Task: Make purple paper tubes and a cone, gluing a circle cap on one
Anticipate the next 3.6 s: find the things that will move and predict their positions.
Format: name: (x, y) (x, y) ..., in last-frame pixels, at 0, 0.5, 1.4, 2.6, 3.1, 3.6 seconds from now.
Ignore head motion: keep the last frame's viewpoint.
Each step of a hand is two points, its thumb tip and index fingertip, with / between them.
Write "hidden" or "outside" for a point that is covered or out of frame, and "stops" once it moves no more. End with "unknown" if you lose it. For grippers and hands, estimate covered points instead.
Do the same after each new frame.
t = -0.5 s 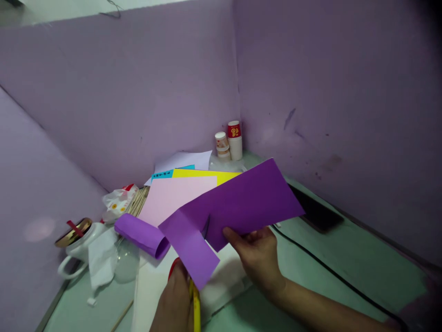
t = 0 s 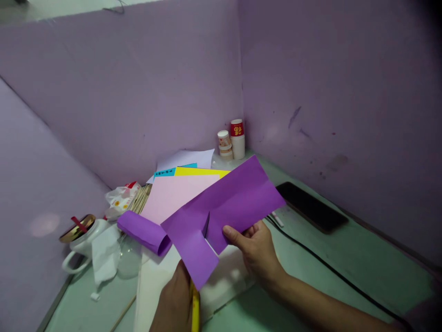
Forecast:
purple paper sheet: (222, 212) (218, 209) (215, 217) (212, 226) (215, 237) (212, 240)
right hand: (223, 228)/(230, 215) (224, 223)/(231, 210) (225, 231)/(226, 212) (231, 212)/(237, 204) (233, 216)/(235, 211) (229, 221)/(234, 212)

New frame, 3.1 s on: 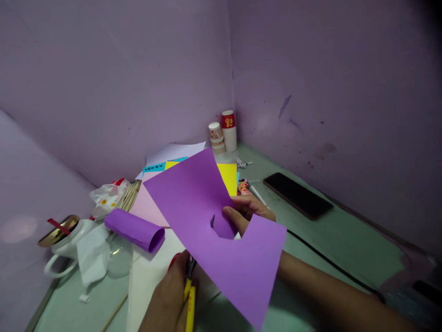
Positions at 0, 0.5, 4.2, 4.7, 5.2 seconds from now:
scissors with red and yellow handles: (190, 275) (186, 281) hidden hidden outside
purple paper sheet: (206, 231) (203, 234) (197, 263) (167, 254) (140, 246)
small purple paper circle: hidden hidden (213, 224) (219, 214) (215, 222)
right hand: (224, 209)/(226, 204) (220, 213)/(224, 205) (216, 216)/(227, 225) (217, 211)/(219, 208) (213, 218)/(215, 214)

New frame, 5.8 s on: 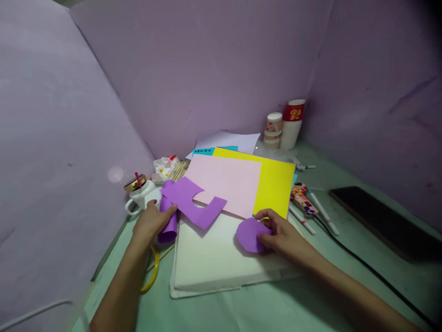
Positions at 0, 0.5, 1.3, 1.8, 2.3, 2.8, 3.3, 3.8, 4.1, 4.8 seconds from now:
purple paper tube: (168, 214) (189, 211) (238, 206) (236, 208) (236, 209) (234, 206) (254, 206) (264, 200) stops
small purple paper circle: (252, 235) (244, 239) (248, 245) (250, 246) (249, 252) (243, 253) (237, 253) (237, 256) (243, 257) (234, 254)
right hand: (258, 238)/(252, 221) (254, 232)/(247, 228) (258, 236)/(247, 232) (263, 236)/(251, 231) (256, 250)/(240, 225) (243, 250)/(238, 222) (238, 248)/(239, 233) (236, 250)/(242, 237) (238, 252)/(242, 237) (236, 252)/(240, 240)

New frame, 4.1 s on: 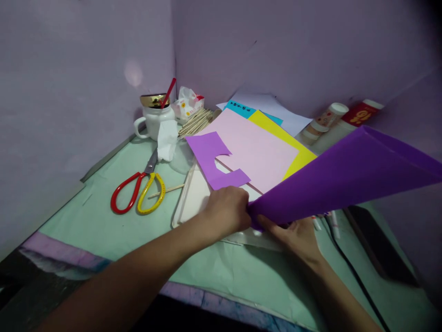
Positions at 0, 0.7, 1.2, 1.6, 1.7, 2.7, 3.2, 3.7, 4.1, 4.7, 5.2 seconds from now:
scissors with red and yellow handles: (144, 179) (144, 179) (144, 179) (144, 179) (144, 179) hidden hidden (248, 189) (242, 175) (251, 182) (246, 197)
purple paper tube: (342, 178) (338, 180) (327, 149) (246, 130) stops
small purple paper circle: (254, 221) (251, 215) (260, 214) (257, 216) (258, 215) (286, 184) (291, 184) (309, 178) (281, 195) (275, 204) (297, 196)
left hand: (248, 216)/(244, 217) (236, 206)/(237, 213) (251, 211)/(246, 209) (247, 210)/(247, 205) (247, 207)/(248, 205) unknown
right hand: (258, 216)/(264, 205) (255, 214)/(260, 207) (285, 169)/(282, 168) (244, 136)/(249, 136) (250, 135)/(256, 134) (282, 187)/(278, 186) (289, 188)/(282, 186) (310, 183)/(299, 180) (283, 197)/(268, 188) (270, 196)/(259, 195) (297, 186)/(281, 185)

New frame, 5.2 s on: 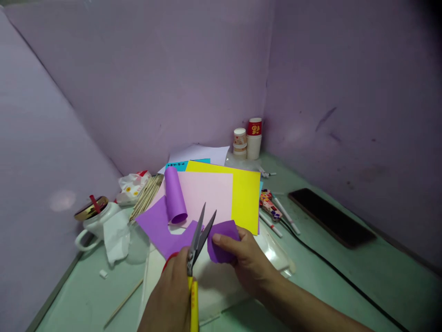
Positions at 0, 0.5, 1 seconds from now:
left hand: (196, 270)/(195, 252) (182, 284)/(197, 251) (183, 289)/(199, 252)

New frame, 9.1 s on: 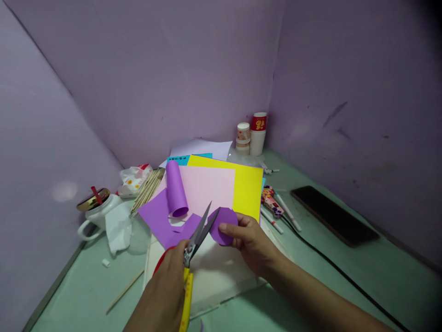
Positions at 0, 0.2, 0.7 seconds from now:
left hand: (183, 272)/(194, 243) (193, 267)/(196, 247) (200, 265)/(195, 249)

